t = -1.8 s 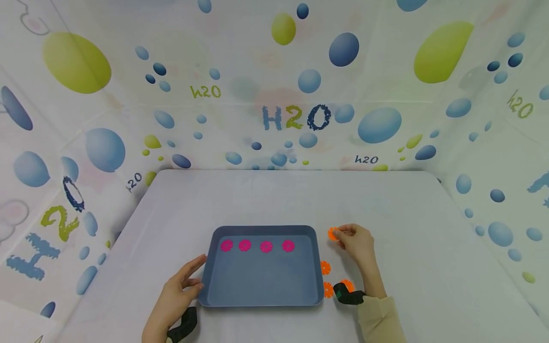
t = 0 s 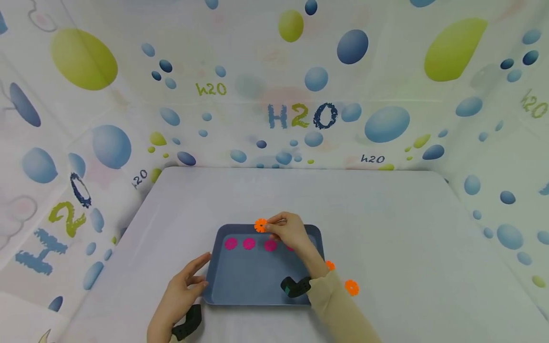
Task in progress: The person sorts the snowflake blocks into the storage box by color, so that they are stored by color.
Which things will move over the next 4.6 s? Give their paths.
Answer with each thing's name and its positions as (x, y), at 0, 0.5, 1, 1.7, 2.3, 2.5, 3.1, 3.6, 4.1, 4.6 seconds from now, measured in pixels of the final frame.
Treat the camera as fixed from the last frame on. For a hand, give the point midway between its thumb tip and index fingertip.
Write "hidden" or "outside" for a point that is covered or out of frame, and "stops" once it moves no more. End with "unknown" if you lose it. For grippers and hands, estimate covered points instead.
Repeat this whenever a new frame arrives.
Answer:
orange snowflake block: (261, 226) (237, 241) (229, 254) stops
right hand: (259, 225) (235, 240) (229, 250) (228, 252) (246, 229) (265, 222) (318, 231) (320, 251) (321, 257) (324, 261)

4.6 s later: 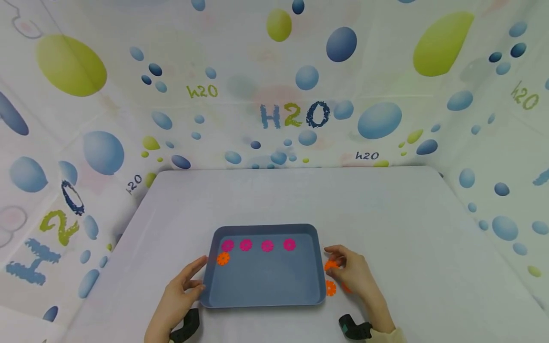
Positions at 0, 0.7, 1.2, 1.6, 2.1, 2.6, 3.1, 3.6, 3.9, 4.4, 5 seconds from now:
orange snowflake block: (331, 266) (336, 255) (318, 230) (299, 218) (264, 231) (247, 242) (243, 261) stops
right hand: (320, 260) (331, 253) (315, 228) (294, 216) (261, 226) (243, 235) (236, 253) (240, 255) (240, 255) (246, 245) (269, 244)

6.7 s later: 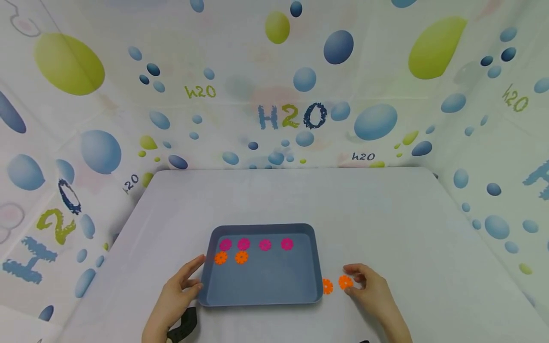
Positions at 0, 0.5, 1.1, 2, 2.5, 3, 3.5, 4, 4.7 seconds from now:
orange snowflake block: (346, 282) (345, 283) (338, 261) (309, 222) (294, 215) (279, 223) (265, 242) (264, 250) (267, 256)
right hand: (338, 279) (340, 283) (336, 263) (308, 220) (293, 215) (279, 223) (264, 239) (262, 246) (264, 251)

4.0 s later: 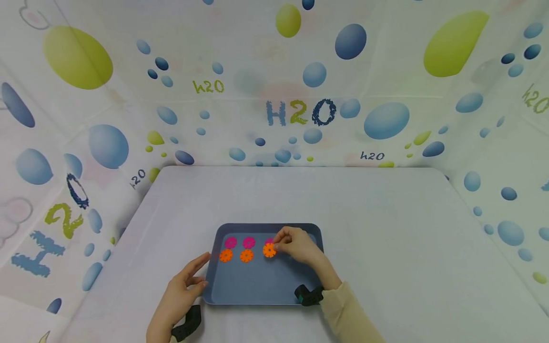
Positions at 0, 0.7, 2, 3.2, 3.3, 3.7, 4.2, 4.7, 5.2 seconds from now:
right hand: (268, 245) (269, 250) (294, 229) (325, 261) (325, 263) (325, 268) (323, 270) stops

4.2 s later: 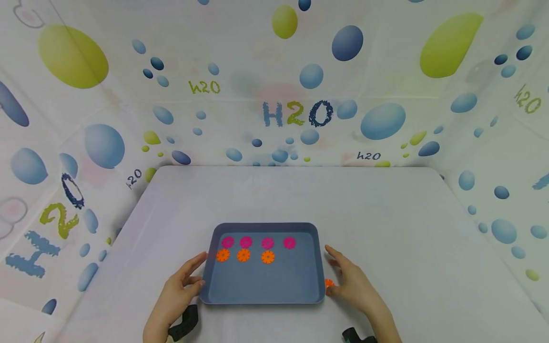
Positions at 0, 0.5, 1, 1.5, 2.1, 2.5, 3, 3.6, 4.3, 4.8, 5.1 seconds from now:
orange snowflake block: (329, 284) (328, 283) (328, 281) (328, 280) (331, 287) (329, 284) (331, 283) (336, 265) (317, 240) (295, 239) (290, 247)
right hand: (320, 269) (319, 267) (317, 270) (317, 273) (319, 290) (321, 287) (322, 287) (329, 262) (313, 231) (289, 230) (283, 238)

